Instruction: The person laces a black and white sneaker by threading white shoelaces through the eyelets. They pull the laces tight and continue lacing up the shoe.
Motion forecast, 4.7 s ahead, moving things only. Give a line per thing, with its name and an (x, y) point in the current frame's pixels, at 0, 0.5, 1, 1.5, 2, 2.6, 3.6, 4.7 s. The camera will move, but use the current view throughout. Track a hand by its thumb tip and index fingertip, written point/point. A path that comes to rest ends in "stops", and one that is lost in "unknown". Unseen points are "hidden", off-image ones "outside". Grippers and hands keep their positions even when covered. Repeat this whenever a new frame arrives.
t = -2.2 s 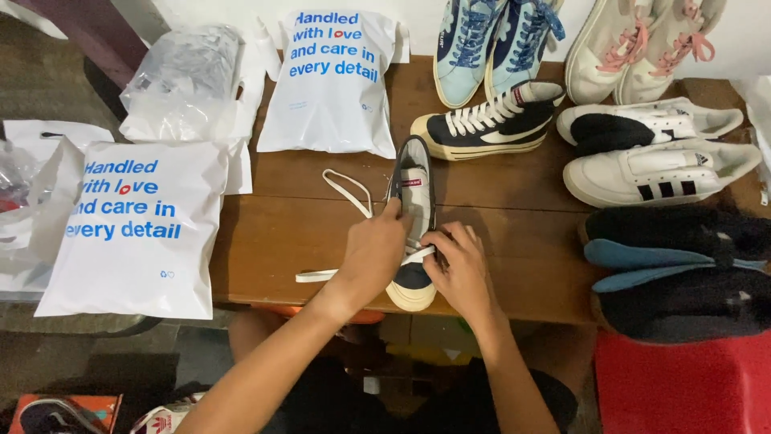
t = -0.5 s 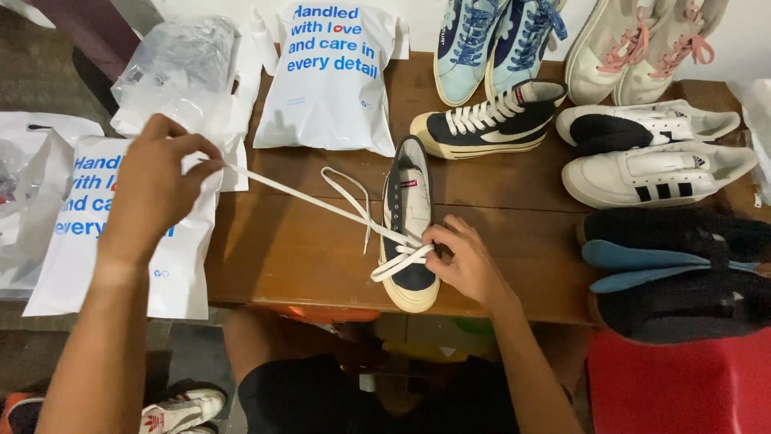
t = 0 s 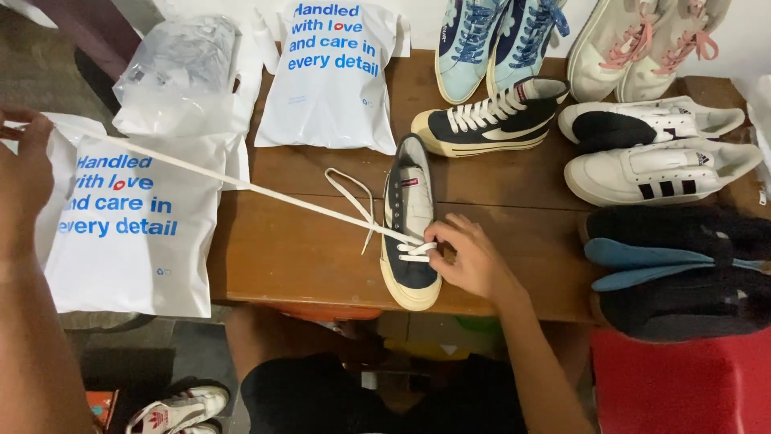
white shoelace: (325, 212) (335, 227) (345, 232) (345, 232) (348, 229) (346, 227) (352, 204) (397, 236)
left hand: (43, 118)/(42, 124) (87, 118)/(79, 118) (214, 212)/(203, 210) (208, 206)/(205, 209) (203, 188)/(208, 196) (223, 184)/(229, 194) (291, 182)/(309, 181) (320, 221)/(328, 209)
right hand: (433, 252)/(433, 250) (450, 242)/(438, 249) (429, 245)/(430, 252) (427, 257)/(433, 256) (433, 256)/(427, 252) (425, 177)/(419, 190) (371, 225)/(357, 220) (469, 264)/(465, 238)

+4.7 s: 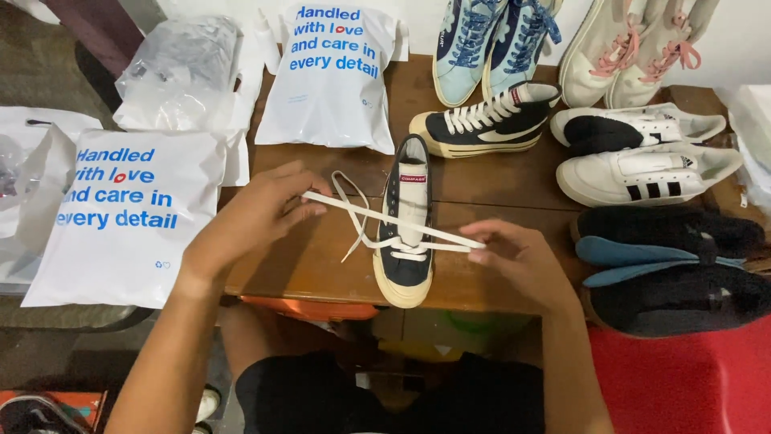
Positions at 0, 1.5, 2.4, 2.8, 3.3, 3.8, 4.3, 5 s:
white shoelace: (398, 227) (423, 249) (421, 247) (397, 246) (391, 245) (393, 246) (396, 244) (426, 237)
left hand: (323, 210)/(331, 198) (363, 220)/(361, 216) (382, 231)/(381, 230) (385, 230)/(382, 232) (384, 233)/(381, 234) (393, 233)/(388, 234) (393, 236)/(399, 218) (394, 234)/(400, 221)
right hand: (466, 255)/(462, 230) (541, 267)/(523, 247) (491, 249)/(492, 232) (414, 233)/(411, 230) (404, 236)/(403, 234) (403, 235)/(401, 234) (407, 229)/(408, 234) (526, 223)/(523, 218)

